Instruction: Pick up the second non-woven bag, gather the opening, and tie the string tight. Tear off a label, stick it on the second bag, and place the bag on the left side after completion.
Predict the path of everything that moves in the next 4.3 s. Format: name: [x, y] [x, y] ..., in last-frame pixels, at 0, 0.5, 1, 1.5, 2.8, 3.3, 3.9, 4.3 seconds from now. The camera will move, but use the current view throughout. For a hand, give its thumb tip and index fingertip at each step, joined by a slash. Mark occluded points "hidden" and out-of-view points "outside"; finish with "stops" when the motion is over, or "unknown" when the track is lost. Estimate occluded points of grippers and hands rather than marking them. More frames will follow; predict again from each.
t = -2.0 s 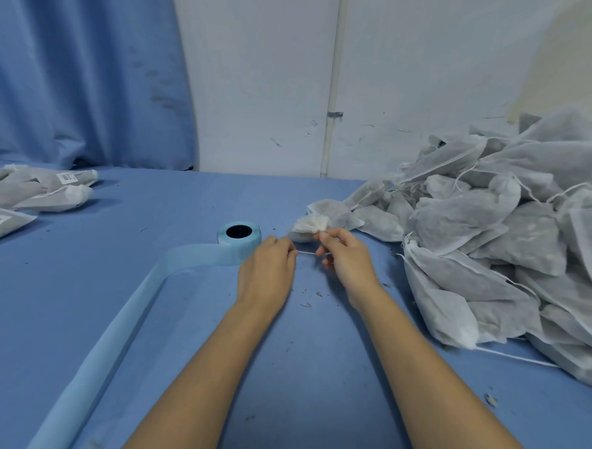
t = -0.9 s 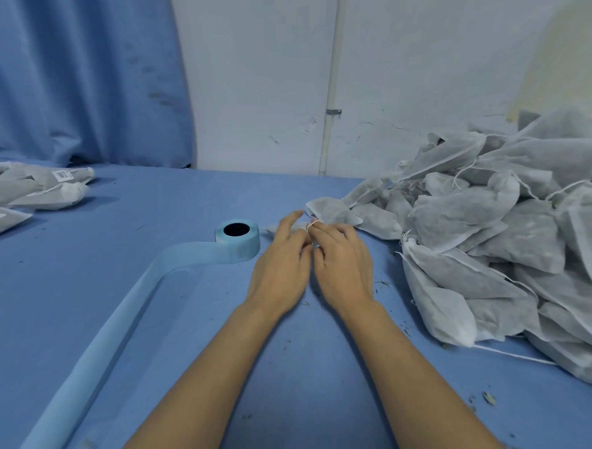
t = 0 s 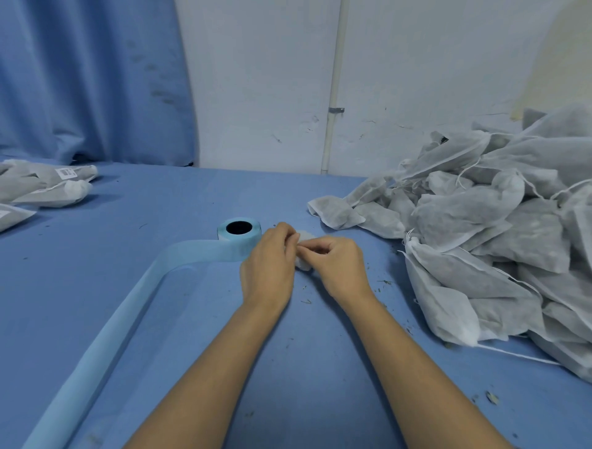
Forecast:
white non-woven drawstring bag: [302, 250] [294, 234] [293, 234] [297, 239] [289, 220] [282, 220] [242, 239] [256, 244]
light blue label roll: [240, 236] [240, 236] [240, 236] [240, 236] [240, 236] [240, 236] [231, 231] [227, 228]
left hand: [291, 231]/[291, 239] [303, 236]/[310, 241] [300, 240]/[307, 245] [302, 242]/[306, 249] [254, 209]/[258, 202] [291, 226]/[283, 217] [231, 236]/[230, 247] [243, 242]/[243, 255]
right hand: [297, 246]/[293, 247] [313, 240]/[308, 243] [312, 237]/[313, 242] [326, 234]/[328, 238] [304, 233]/[305, 234] [303, 231]/[303, 233] [283, 251]/[283, 256] [287, 255]/[284, 259]

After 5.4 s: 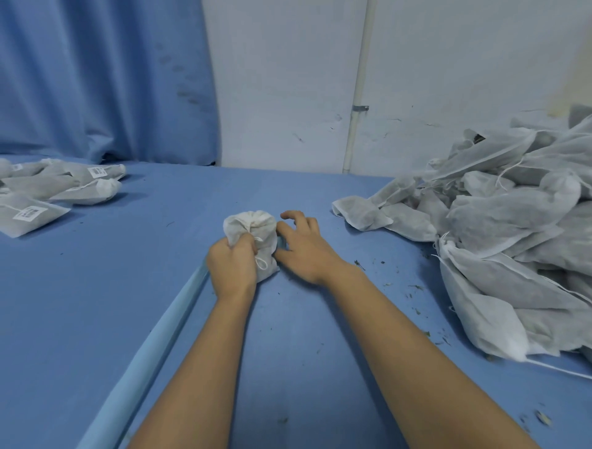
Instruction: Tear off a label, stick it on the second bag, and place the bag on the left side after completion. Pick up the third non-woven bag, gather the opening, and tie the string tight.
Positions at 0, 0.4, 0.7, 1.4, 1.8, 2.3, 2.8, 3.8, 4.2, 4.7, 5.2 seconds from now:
white non-woven drawstring bag: [254, 241] [274, 244] [281, 246] [282, 247] [272, 236] [277, 233] [282, 230] [315, 211] [309, 214] [120, 210] [120, 210]
light blue label roll: [279, 236] [301, 232] [313, 238] stops
white barcode label: hidden hidden [316, 247] [315, 250] [321, 240] [294, 258] [290, 255] [318, 223] [318, 230] hidden hidden
left hand: [248, 243]/[248, 252] [270, 248]/[267, 254] [275, 249]/[276, 251] [278, 253]/[280, 255] [272, 239]/[277, 233] [285, 243]/[290, 230] [283, 223]/[295, 220] [305, 209]/[321, 232] [298, 228]/[310, 237] [286, 211]/[265, 200] [320, 215]/[331, 203]
right hand: [273, 248]/[272, 237] [299, 239]/[298, 226] [311, 247]/[327, 224] [324, 244]/[325, 245] [328, 239]/[330, 237] [288, 250]/[301, 225] [282, 245]/[310, 214] [336, 212]/[316, 224] [334, 214]/[318, 228] [366, 239]/[360, 224] [357, 226]/[358, 208]

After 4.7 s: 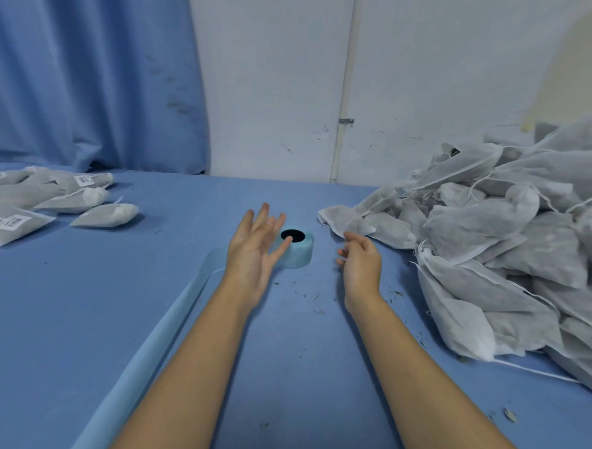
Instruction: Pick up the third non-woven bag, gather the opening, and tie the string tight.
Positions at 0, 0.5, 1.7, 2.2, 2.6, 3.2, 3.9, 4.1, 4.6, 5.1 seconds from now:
white non-woven drawstring bag: [345, 220] [343, 218] [338, 225] [331, 229] [328, 229] [328, 230] [326, 231] [326, 232] [324, 232] [309, 212]
light blue label roll: [294, 247] [294, 247] [304, 247] [281, 245] [273, 239] [280, 247] [264, 241] stops
white barcode label: hidden hidden hidden hidden hidden [284, 255] [262, 249] [263, 249] [266, 250] [269, 251]
left hand: [271, 220]/[251, 209] [304, 224]/[315, 213] [288, 248]/[293, 221] [266, 245]/[275, 233] [275, 243]/[272, 238] [260, 247]/[276, 230] [250, 244]/[257, 224] [279, 218]/[285, 225] [297, 239]/[304, 223] [311, 248]/[318, 215]
right hand: [349, 247]/[343, 233] [341, 235]/[343, 217] [373, 252]/[360, 240] [366, 253]/[355, 241] [361, 253]/[351, 242] [361, 253]/[350, 241] [360, 252]/[349, 240] [359, 253]/[347, 242] [326, 239]/[359, 225] [321, 236]/[313, 234]

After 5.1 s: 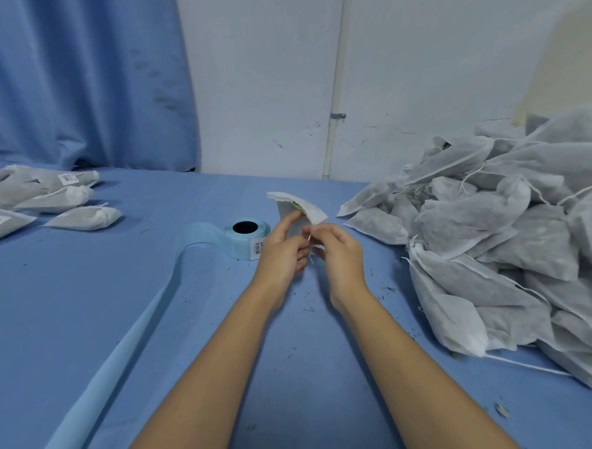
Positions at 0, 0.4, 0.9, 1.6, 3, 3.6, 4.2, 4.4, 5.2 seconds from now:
white non-woven drawstring bag: [298, 207] [321, 212] [323, 224] [321, 230] [325, 227] [321, 245] [312, 240] stops
left hand: [301, 245]/[308, 211] [293, 253]/[296, 243] [296, 238]/[303, 224] [308, 258]/[307, 235] [318, 252]/[325, 246] [295, 238]/[303, 248] [287, 233]/[295, 238] [290, 235]/[301, 240] [290, 244]/[297, 251]
right hand: [311, 233]/[303, 231] [334, 217]/[334, 212] [322, 229]/[315, 231] [313, 242]/[312, 238] [328, 248]/[319, 234] [317, 238]/[315, 238] [299, 252]/[298, 253] [301, 246]/[304, 248] [308, 245]/[309, 248]

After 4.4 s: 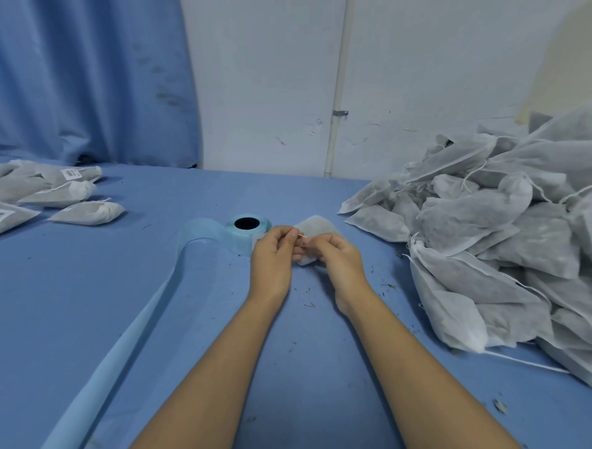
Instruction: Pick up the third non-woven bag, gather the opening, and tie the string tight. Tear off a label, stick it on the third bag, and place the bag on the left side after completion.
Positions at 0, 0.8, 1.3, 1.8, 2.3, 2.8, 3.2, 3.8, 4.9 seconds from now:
white non-woven drawstring bag: [314, 232] [317, 234] [318, 233] [307, 239] [293, 224] [286, 214] [273, 221] [243, 258] [250, 229]
white barcode label: [256, 242] [256, 242] [256, 242] [256, 242] [256, 242] [256, 242] [256, 242] [256, 242] [293, 244]
left hand: [291, 232]/[302, 236] [291, 240]/[298, 247] [289, 243]/[298, 243] [277, 248]/[287, 224] [269, 224]/[269, 196] [285, 212]/[263, 202] [273, 215]/[268, 211] [227, 244]/[245, 231] [238, 227]/[238, 231]
right hand: [302, 242]/[305, 244] [309, 241]/[310, 245] [309, 243]/[310, 245] [308, 244]/[309, 241] [308, 233]/[309, 232] [299, 232]/[299, 233] [289, 234]/[291, 231] [276, 257]/[278, 249] [302, 239]/[292, 231]

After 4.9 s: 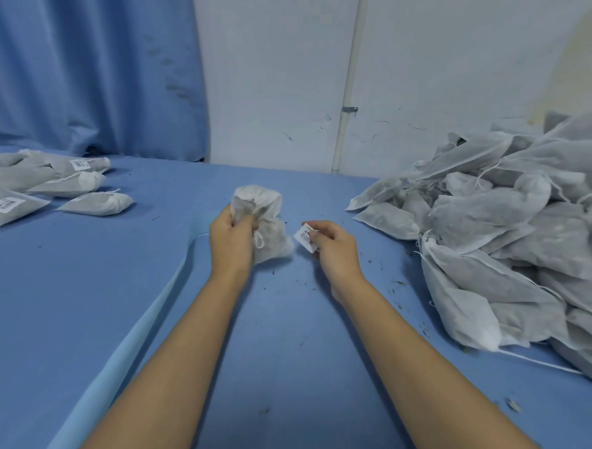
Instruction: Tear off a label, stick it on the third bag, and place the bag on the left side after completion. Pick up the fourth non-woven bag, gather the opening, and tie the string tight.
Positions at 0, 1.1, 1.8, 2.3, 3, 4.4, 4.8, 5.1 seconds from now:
white non-woven drawstring bag: [261, 222] [292, 227] [299, 219] [304, 216] [66, 177] stops
white non-woven drawstring bag: hidden hidden hidden hidden hidden [325, 211] [312, 220] [318, 215]
white barcode label: [306, 238] [298, 246] [302, 224] [310, 226] [49, 174] stops
white non-woven drawstring bag: [389, 220] [389, 220] [389, 220] [389, 220] [389, 220] [389, 220] [389, 220] [406, 226]
left hand: [249, 220]/[249, 224] [292, 216]/[292, 210] [291, 209]/[305, 233] [300, 220]/[304, 237] [304, 201]/[304, 190] [324, 228]/[321, 223] [298, 230]/[300, 226] [304, 225]/[295, 222]
right hand: [313, 234]/[302, 225] [288, 236]/[318, 203] [305, 217]/[302, 228] [316, 215]/[305, 223] [354, 234]/[349, 220] [337, 235]/[323, 224] [348, 244]/[346, 246] [349, 235]/[340, 230]

